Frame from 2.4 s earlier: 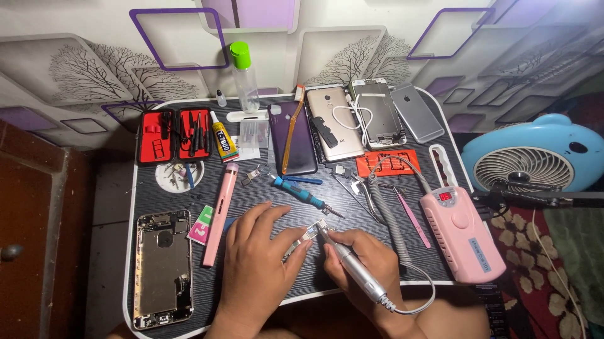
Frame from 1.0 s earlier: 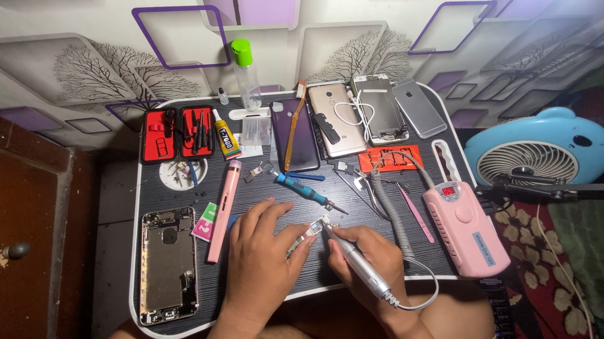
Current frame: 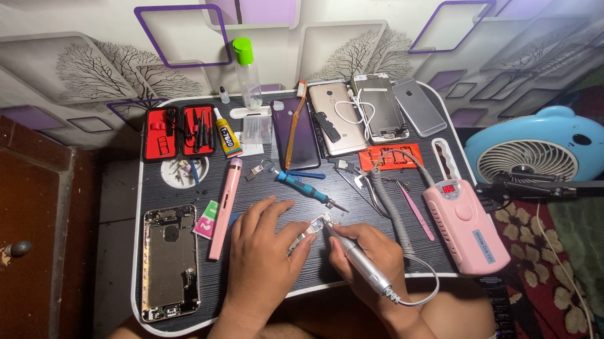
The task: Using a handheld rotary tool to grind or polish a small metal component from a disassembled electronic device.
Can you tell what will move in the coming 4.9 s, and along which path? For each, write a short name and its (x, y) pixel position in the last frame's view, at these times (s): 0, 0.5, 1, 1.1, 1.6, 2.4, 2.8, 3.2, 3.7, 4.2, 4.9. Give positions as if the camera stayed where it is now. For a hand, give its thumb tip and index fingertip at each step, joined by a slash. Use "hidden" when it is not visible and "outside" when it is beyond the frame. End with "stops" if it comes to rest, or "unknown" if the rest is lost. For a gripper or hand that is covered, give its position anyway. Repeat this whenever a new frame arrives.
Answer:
silver rotary tool handpiece: (361, 263) (363, 262) (362, 265) (362, 264) (363, 263) (370, 265) (380, 267) (365, 262) stops
small metal phone logic board: (311, 229) (311, 230) (312, 228) (312, 228) (312, 228) (314, 229) (319, 242) (317, 238) stops
left hand: (312, 236)/(307, 225) (312, 236)/(307, 226) (311, 238)/(306, 226) (311, 237)/(307, 225) (310, 236)/(307, 226) (319, 250)/(307, 233) (327, 279)/(299, 215) (323, 270)/(283, 205) stops
right hand: (332, 241)/(337, 233) (334, 242)/(337, 232) (334, 241)/(338, 234) (333, 241)/(338, 234) (334, 240)/(337, 233) (340, 240)/(345, 229) (347, 241)/(349, 233) (330, 251)/(333, 239) stops

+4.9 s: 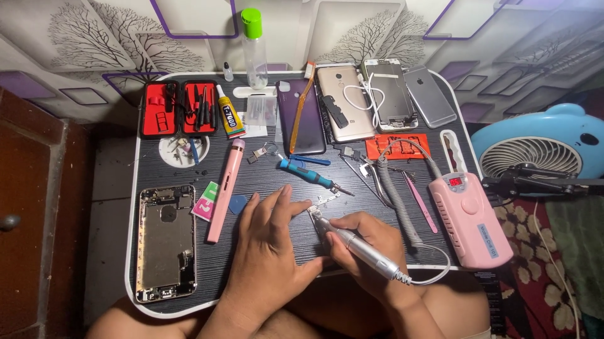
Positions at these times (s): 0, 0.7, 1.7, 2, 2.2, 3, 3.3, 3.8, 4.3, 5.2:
left hand: (327, 260)/(288, 192) (327, 259)/(286, 191) (325, 261)/(289, 189) (327, 262)/(289, 189) (326, 261)/(301, 207) stops

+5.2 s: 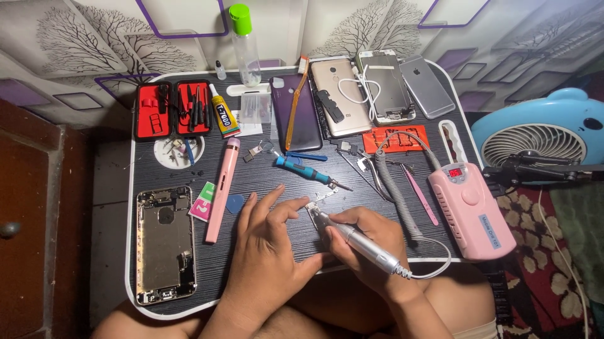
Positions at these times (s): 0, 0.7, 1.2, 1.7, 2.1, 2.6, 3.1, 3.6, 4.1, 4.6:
silver rotary tool handpiece: (363, 247) (363, 247) (366, 248) (369, 248) (369, 248) (371, 249) (394, 243) (401, 250) (370, 269) (368, 268)
small metal phone logic board: (317, 220) (317, 220) (318, 220) (317, 220) (318, 220) (318, 221) (320, 225) (327, 216) (333, 216) (333, 212)
left hand: (327, 258)/(299, 207) (325, 258)/(300, 207) (327, 258)/(298, 208) (327, 258)/(298, 208) (326, 257)/(299, 207) (327, 257)/(297, 210) (340, 241)/(297, 213) (311, 230)/(314, 207) (313, 234)/(306, 206) (312, 232)/(308, 217)
right hand: (328, 234)/(333, 222) (327, 234)/(330, 221) (329, 234)/(333, 221) (331, 232)/(336, 221) (331, 234)/(335, 222) (333, 233)/(337, 222) (358, 222)/(358, 215) (364, 230)/(366, 218) (338, 248)/(342, 238) (336, 245)/(342, 236)

